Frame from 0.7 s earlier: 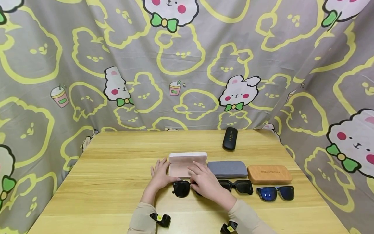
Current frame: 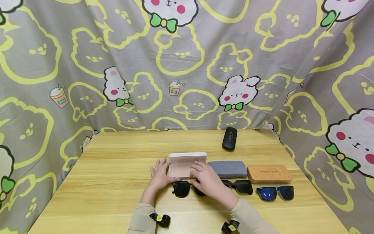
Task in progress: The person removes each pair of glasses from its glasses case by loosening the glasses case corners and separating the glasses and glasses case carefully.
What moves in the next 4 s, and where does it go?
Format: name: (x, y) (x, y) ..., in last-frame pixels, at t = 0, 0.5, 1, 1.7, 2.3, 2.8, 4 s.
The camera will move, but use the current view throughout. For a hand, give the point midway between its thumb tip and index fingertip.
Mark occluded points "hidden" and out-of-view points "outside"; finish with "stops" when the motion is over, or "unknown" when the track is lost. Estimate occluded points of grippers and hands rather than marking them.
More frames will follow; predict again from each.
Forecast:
right hand: (191, 182) (192, 178) (194, 171) (193, 159) (191, 153) (191, 150) (190, 155)

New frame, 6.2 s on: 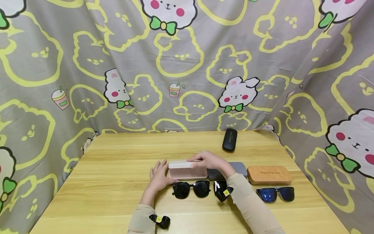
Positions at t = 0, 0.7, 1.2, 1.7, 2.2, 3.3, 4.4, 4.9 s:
right hand: (189, 165) (189, 168) (188, 171) (188, 173) (189, 174) (197, 166) (237, 140) (242, 130)

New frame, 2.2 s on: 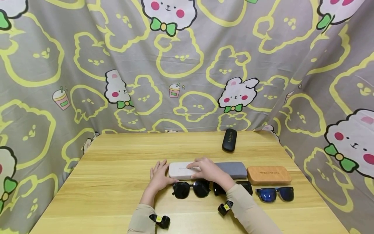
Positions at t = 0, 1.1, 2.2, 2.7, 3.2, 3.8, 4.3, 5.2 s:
right hand: (189, 174) (197, 166) (236, 140) (241, 130) (239, 131) (238, 133) (234, 135) (232, 136)

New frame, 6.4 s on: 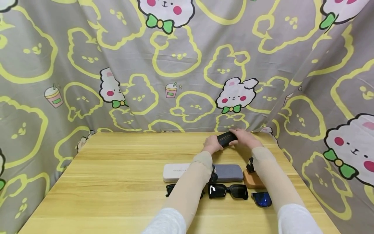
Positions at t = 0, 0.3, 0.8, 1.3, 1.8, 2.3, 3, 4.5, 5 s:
black glasses case with gold lettering: (226, 138) (225, 137) (222, 134) (218, 133) (214, 132) (205, 134) (188, 138) (150, 159) (144, 163)
left hand: (221, 144) (220, 142) (217, 137) (214, 136) (210, 135) (199, 135) (182, 140) (144, 160) (137, 165)
right hand: (230, 137) (230, 135) (227, 132) (223, 131) (219, 130) (210, 132) (193, 137) (157, 160) (150, 165)

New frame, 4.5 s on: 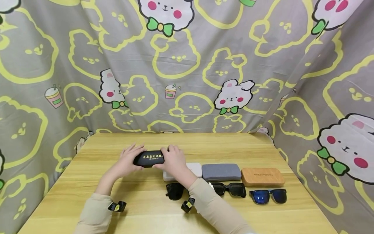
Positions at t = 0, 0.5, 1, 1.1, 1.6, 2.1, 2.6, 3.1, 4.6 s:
black glasses case with gold lettering: (150, 159) (144, 163) (142, 168) (142, 168) (142, 171) stops
left hand: (145, 160) (137, 165) (134, 169) (134, 170) (133, 174) (134, 177) (134, 175) (134, 172) (130, 176)
right hand: (157, 159) (150, 165) (146, 169) (145, 170) (144, 172) (145, 174) (145, 174) (146, 173) (150, 173)

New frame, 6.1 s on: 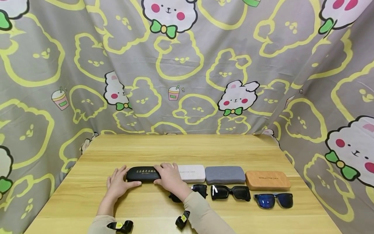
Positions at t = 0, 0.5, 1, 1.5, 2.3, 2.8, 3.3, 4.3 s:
right hand: (153, 175) (153, 175) (153, 172) (154, 171) (154, 169) (154, 168) (154, 168) (155, 163)

